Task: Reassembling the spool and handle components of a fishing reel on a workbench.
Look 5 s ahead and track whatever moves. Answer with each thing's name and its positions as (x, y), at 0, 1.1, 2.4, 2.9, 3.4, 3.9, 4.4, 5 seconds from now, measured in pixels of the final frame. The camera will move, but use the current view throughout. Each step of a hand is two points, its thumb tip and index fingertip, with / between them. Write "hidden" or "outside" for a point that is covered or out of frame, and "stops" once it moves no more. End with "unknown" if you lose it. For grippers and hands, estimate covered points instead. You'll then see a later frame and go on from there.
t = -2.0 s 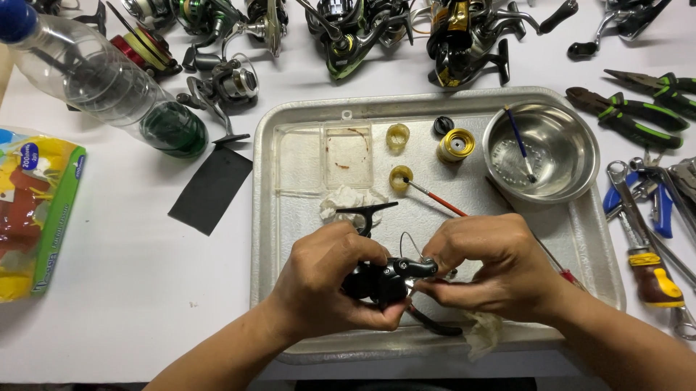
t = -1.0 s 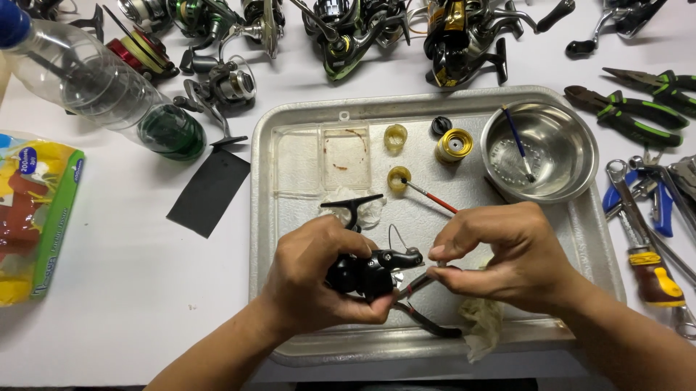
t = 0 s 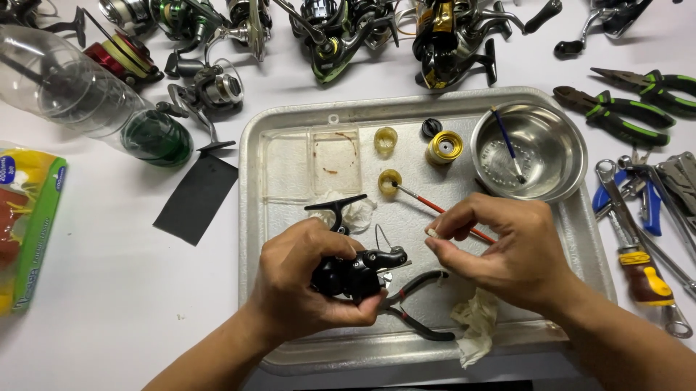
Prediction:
black spinning reel body: (348, 275) (357, 281) (351, 283) (352, 282) (350, 281) (353, 277) (326, 251) (311, 237)
small white washer: (432, 232) (481, 190) hidden (407, 140) stops
gold reel spool: (444, 148) (444, 148) (444, 148) (444, 148) (443, 146) (461, 170) (443, 159) (451, 134)
left hand: (383, 288)/(348, 254) (390, 289)/(360, 262) (381, 289)/(351, 271) (381, 289)/(350, 270) (382, 290)/(350, 267) (381, 284)/(351, 263) (366, 270)/(318, 225) (346, 256)/(306, 212)
right hand: (428, 243)/(436, 237) (492, 195)/(497, 194) (404, 150)/(410, 147) (409, 136)/(414, 122) (442, 169)/(444, 136) (471, 190)/(445, 154) (444, 189)/(433, 141) (452, 155)/(441, 115)

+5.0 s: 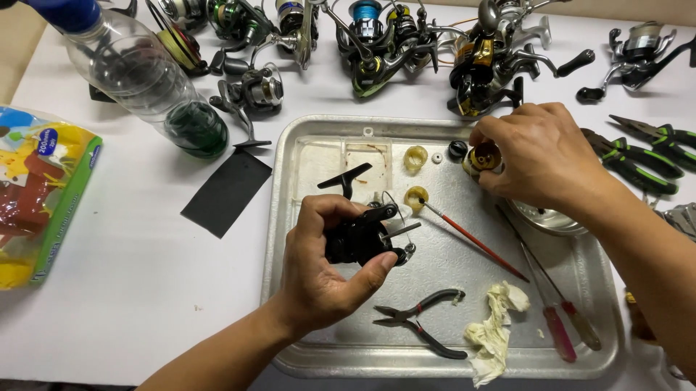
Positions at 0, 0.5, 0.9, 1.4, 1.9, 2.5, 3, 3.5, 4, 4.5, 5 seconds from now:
black spinning reel body: (359, 239) (359, 235) (359, 234) (358, 232) (335, 239) (304, 223) (309, 224) (305, 221) (309, 218) (313, 219) (317, 217)
red-handled paintbrush: (473, 240) (473, 240) (473, 240) (473, 240) (465, 231) (472, 237) (468, 237) (373, 132) (356, 134) (356, 139) (361, 145)
yellow-stained crumpled tissue: (494, 330) (494, 330) (494, 330) (494, 330) (494, 330) (494, 330) (481, 339) (308, 330) stops
left hand: (392, 260)/(356, 215) (387, 257)/(352, 211) (385, 257)/(353, 211) (369, 253)/(359, 202) (348, 257)/(319, 212) (311, 241)/(266, 206) (318, 243)/(278, 206) (316, 239)/(280, 204) (323, 236)/(287, 197) (325, 236)/(293, 196) (328, 235)/(296, 195)
right hand: (482, 179)/(474, 141) (489, 193)/(494, 134) (494, 181)/(510, 136) (472, 234)/(483, 218) (452, 239)/(469, 224) (479, 230)/(475, 225) (467, 245)/(466, 236) (396, 144)/(390, 137) (378, 146)/(373, 135) (381, 146)/(374, 134) (408, 189)/(408, 165)

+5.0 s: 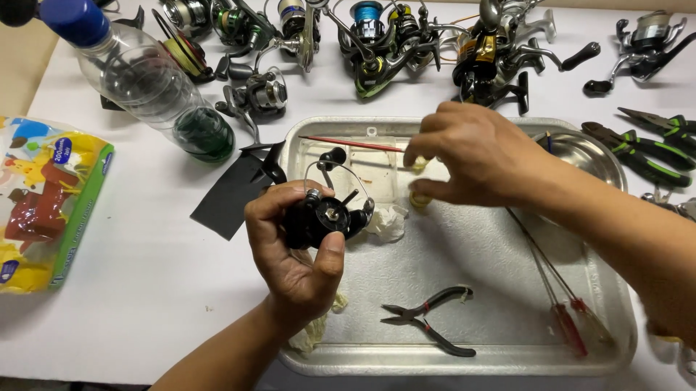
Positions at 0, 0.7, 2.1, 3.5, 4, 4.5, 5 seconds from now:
black spinning reel body: (321, 218) (404, 254) (424, 278) (430, 276) (280, 266) (237, 266) (170, 274)
yellow-stained crumpled tissue: (312, 328) (312, 328) (312, 328) (312, 328) (312, 328) (308, 326) (339, 322)
small yellow grease cap: (420, 195) (422, 180) stops
left hand: (333, 235)/(300, 197) (404, 275)/(381, 245) (424, 316)/(403, 265) (429, 298)/(406, 270) (254, 279)/(246, 227) (199, 290)/(179, 242) (135, 306)/(106, 257)
right hand: (413, 187)/(412, 164) (450, 206)/(454, 183) (480, 272)/(501, 277) (493, 263)/(490, 253) (477, 282)/(481, 271) (330, 304)/(320, 292) (395, 257)/(367, 234)

